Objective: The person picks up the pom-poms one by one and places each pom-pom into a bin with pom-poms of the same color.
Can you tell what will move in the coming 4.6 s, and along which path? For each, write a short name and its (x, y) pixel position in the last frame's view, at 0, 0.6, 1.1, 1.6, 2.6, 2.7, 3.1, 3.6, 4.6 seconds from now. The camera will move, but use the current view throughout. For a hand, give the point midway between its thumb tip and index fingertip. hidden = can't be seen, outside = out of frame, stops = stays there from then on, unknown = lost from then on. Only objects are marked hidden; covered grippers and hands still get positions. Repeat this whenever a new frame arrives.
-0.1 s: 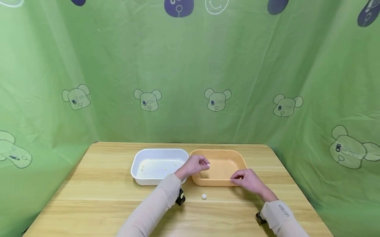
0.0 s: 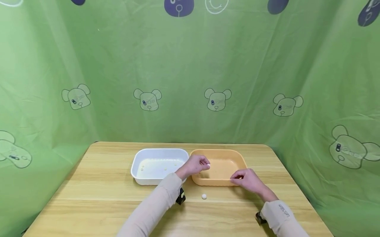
small pale pink pom-pom: (209, 165) (210, 165) (209, 165) (224, 174) stops
left hand: (218, 166) (219, 166) (219, 165) (215, 160) (210, 188) (211, 190) (212, 195) stops

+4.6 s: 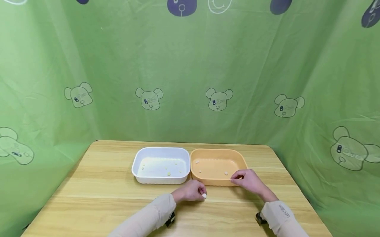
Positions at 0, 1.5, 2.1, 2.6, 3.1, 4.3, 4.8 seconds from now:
larger pale pink pom-pom: (204, 196) (199, 193) (202, 185) (203, 175) (204, 165) (209, 161) (210, 160)
left hand: (213, 196) (209, 194) (212, 186) (213, 176) (214, 167) (219, 163) (220, 162)

